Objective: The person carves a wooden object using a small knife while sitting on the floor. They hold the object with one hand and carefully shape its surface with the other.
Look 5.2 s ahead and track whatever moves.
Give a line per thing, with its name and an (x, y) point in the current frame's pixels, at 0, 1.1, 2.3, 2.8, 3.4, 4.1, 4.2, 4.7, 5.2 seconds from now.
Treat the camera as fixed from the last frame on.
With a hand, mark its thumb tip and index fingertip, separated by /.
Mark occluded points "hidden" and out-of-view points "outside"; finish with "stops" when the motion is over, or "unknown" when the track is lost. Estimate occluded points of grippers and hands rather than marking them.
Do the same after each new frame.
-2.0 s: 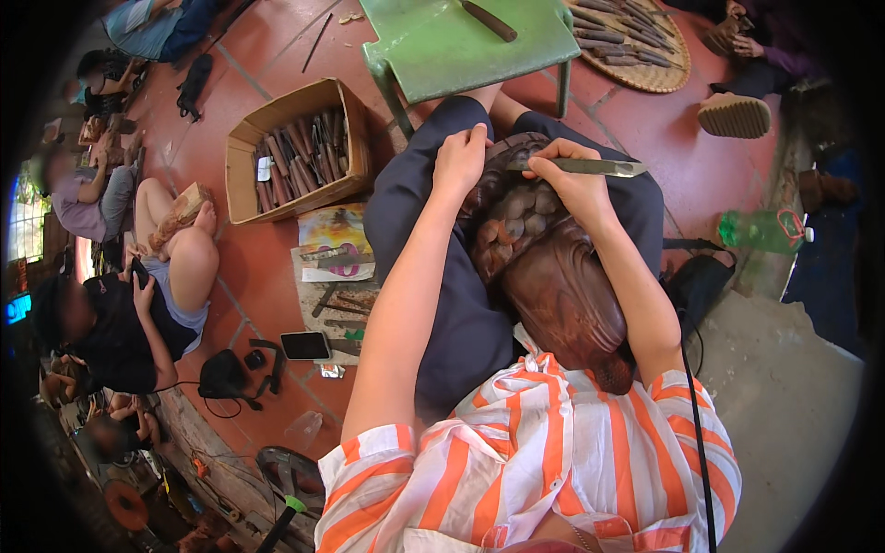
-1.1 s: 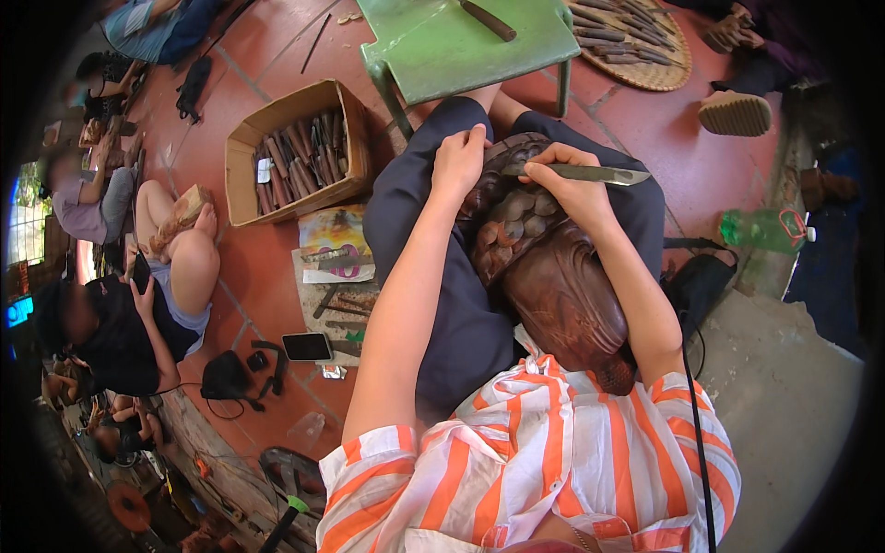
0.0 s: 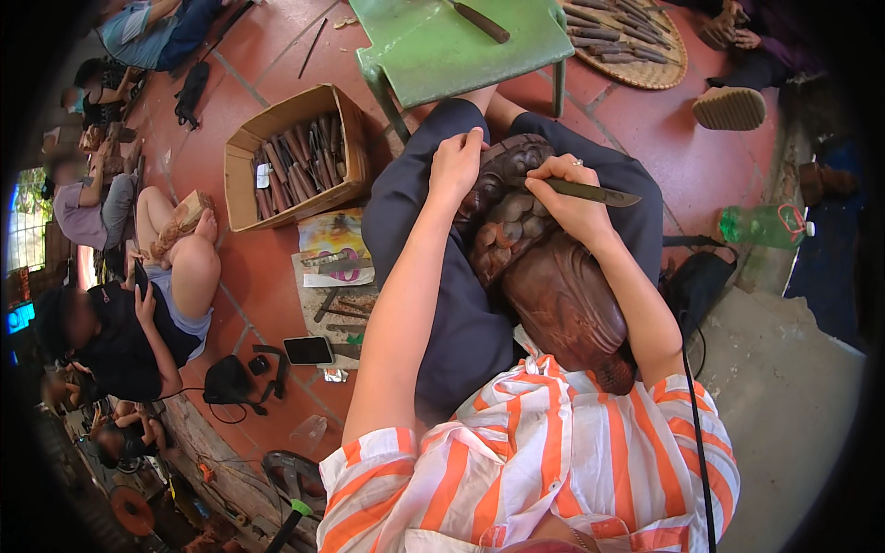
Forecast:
flat steel carving knife: (581, 191) (577, 182) (577, 180) (570, 171) (626, 184) (661, 251) stops
right hand: (530, 180)/(535, 175) (522, 172)/(526, 166) (528, 172)/(529, 169) (526, 166)/(527, 169) (591, 170)/(587, 171) (658, 218)/(636, 222) (654, 216)/(632, 221) stops

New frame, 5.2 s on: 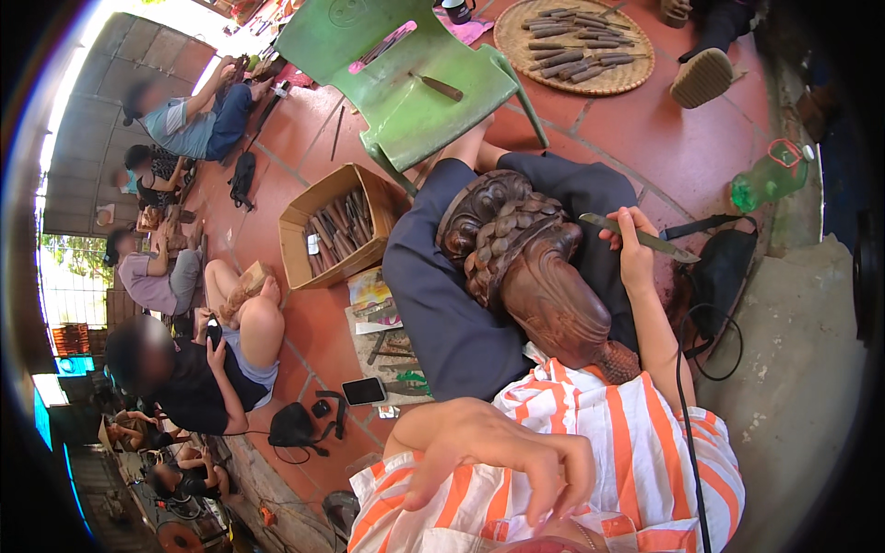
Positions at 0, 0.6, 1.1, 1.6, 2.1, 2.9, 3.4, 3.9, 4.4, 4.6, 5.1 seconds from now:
dark wooden Buddha statue: (534, 271) (534, 271) (534, 271) (534, 271) (534, 271) (535, 269) (538, 259) (519, 211) (522, 218) (520, 218) (491, 227)
flat steel carving knife: (640, 236) (637, 189) (426, 107) (418, 104) stops
left hand: (377, 501)/(544, 530) (366, 289)/(380, 277) (424, 289)/(388, 278) unknown
right hand: (623, 208)/(609, 219) (620, 157)/(605, 174) (443, 118)/(443, 111) (651, 377)/(630, 420) (678, 521)/outside (620, 396)/(640, 357) (664, 323)/(662, 278) (606, 114)/(612, 113) (575, 91)/(586, 90) (540, 89)/(550, 85) (457, 108)/(470, 94)

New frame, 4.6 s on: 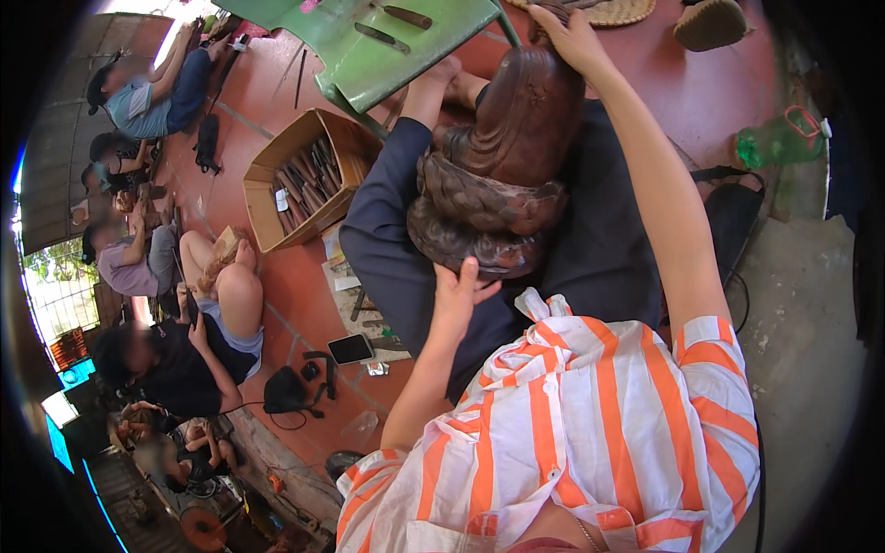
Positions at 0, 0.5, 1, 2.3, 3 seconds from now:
dark wooden Buddha statue: (506, 159) (472, 170) (470, 172) (475, 169) (478, 162)
left hand: (471, 256)/(462, 244) (495, 266)/(512, 274) (490, 269)/(514, 282) (473, 257)/(493, 240) (501, 253)/(543, 252)
right hand: (526, 16)/(537, 12) (426, 39)/(442, 24) (505, 122)/(522, 107) (493, 129)/(504, 109) (511, 125)/(520, 102)

